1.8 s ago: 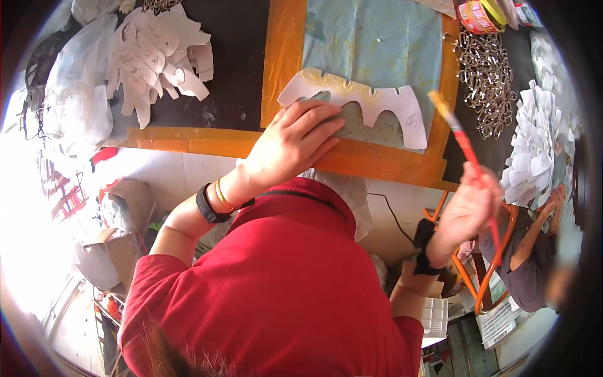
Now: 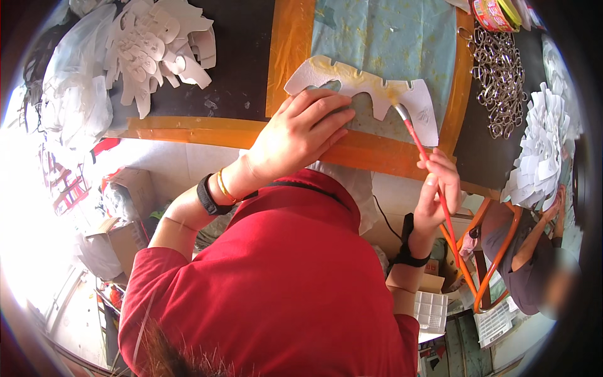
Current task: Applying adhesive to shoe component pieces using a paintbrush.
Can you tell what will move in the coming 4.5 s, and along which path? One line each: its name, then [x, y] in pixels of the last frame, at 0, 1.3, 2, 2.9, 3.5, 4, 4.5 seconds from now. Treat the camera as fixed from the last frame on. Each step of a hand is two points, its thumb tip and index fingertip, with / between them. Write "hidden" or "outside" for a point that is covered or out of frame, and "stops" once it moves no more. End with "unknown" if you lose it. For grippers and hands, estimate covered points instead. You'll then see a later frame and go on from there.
red-handled paintbrush: [432, 170] [447, 161] [459, 158] [449, 159] [454, 158] [439, 165] [449, 169]
left hand: [336, 132]/[350, 112] [387, 149]/[406, 127] [385, 151]/[406, 128] unknown
right hand: [436, 172]/[434, 162] [448, 166]/[447, 157] [466, 164]/[462, 155] [460, 164]/[453, 159] [461, 163]/[455, 159] [449, 169]/[441, 165] [457, 170]/[450, 168]

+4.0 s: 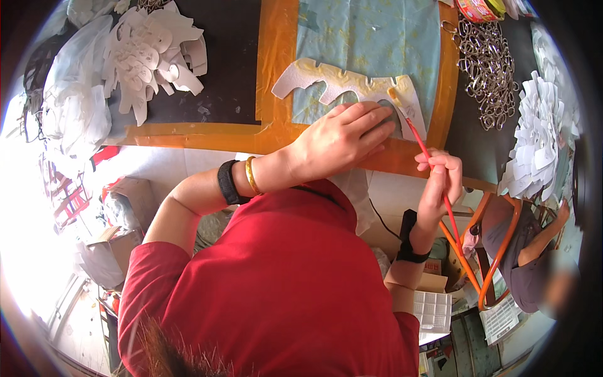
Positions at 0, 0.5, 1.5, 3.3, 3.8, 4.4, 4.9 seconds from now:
red-handled paintbrush: [431, 160] [441, 164] [444, 157] [431, 161] [429, 150] [417, 161] [395, 146]
right hand: [441, 163]/[433, 160] [449, 164]/[442, 162] [454, 161]/[448, 158] [438, 156]/[432, 156] [434, 148]/[430, 146] [424, 163]/[422, 164] [404, 146]/[400, 143]

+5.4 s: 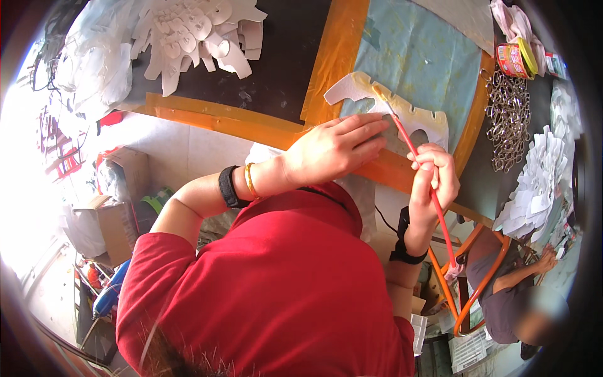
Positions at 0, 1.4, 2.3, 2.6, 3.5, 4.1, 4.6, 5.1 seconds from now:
red-handled paintbrush: [422, 167] [458, 147] [483, 7] hidden hidden [524, 26] [520, 23] [519, 22]
white scalloped shoe piece: [398, 107] [410, 115] outside outside stops
left hand: [366, 153]/[380, 138] [342, 104]/[337, 94] outside [456, 16]/[454, 8] [450, 12]/[446, 11] outside outside unknown
right hand: [424, 158]/[421, 155] [432, 145]/[448, 146] [475, 8]/[479, 7] unknown

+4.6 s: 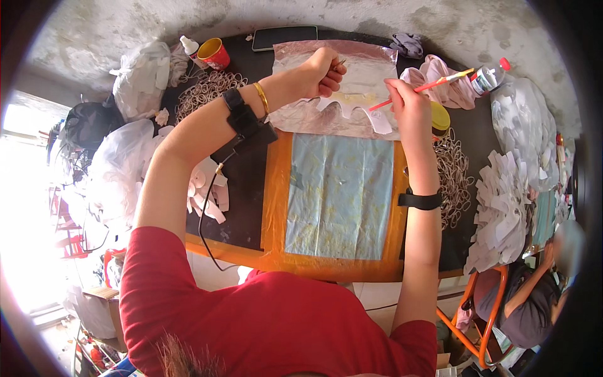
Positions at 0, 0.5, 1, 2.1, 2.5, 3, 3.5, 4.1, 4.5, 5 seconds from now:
red-handled paintbrush: [421, 89] [420, 88] [419, 87] [420, 88] [420, 86] [421, 87] [420, 88] [501, 122] [515, 175] [508, 179]
metal D-ring: [339, 64] [352, 70] [358, 83] [365, 92] [362, 92] [361, 91] [363, 94] stops
left hand: [338, 64]/[332, 67] [360, 49]/[365, 63] [364, 74]/[362, 83] [365, 89]/[367, 87] [361, 86]/[361, 86] [362, 89]/[359, 87] [364, 96]/[356, 85] [364, 90]/[360, 86] [372, 83]/[365, 82] [392, 101]/[391, 96]
right hand: [389, 89]/[389, 83] [389, 88]/[389, 83] [388, 87]/[389, 82] [389, 87]/[390, 83] [389, 86]/[390, 83] [389, 86]/[390, 82] [388, 86]/[390, 81] [486, 125]/[506, 87] [512, 168]/[510, 144] [504, 171]/[496, 160]

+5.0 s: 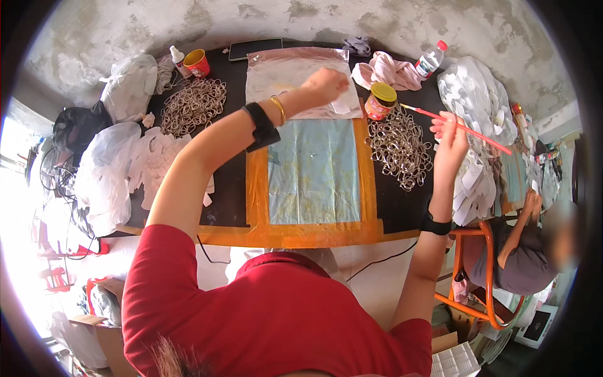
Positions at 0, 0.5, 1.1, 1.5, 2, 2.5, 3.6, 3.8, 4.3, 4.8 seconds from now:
red-handled paintbrush: [456, 124] [423, 108] [442, 127] [438, 111] [381, 96] [371, 101] [360, 105] [361, 106] [388, 103] [397, 97]
left hand: [349, 90]/[347, 87] [362, 143]/[364, 138] [340, 140]/[342, 135] [340, 131]/[343, 116] [323, 131]/[323, 111] [326, 136]/[324, 112] unknown
right hand: [450, 118]/[441, 113] [414, 103]/[410, 102] [444, 122]/[435, 121] [447, 130]/[441, 120] [373, 92]/[368, 89] [361, 97]/[358, 94] [346, 101]/[343, 98] [347, 102]/[344, 100] [390, 97]/[382, 91] [525, 317]/[518, 336]

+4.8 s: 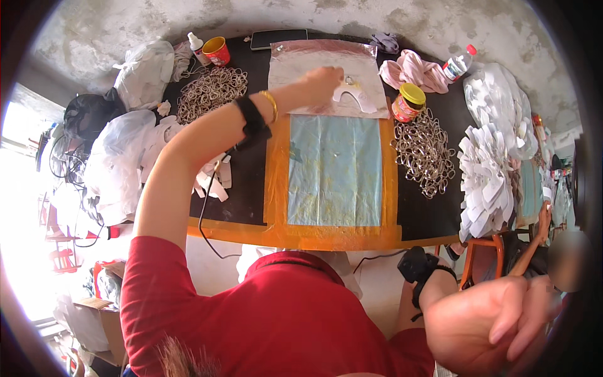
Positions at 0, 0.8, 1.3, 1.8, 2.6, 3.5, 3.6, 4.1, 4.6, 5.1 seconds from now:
red-handled paintbrush: [428, 102] [454, 94] [404, 80] [403, 84] [403, 86] [438, 89] [465, 95] [478, 126] [473, 115] [409, 83]
left hand: [338, 92]/[337, 84] [351, 75]/[352, 74] [353, 80]/[352, 76] [350, 87]/[349, 81] [349, 85]/[351, 81] [358, 72]/[364, 63] [377, 92]/[385, 86] [399, 151]/[405, 147] [409, 144]/[413, 142] [343, 64]/[344, 63]

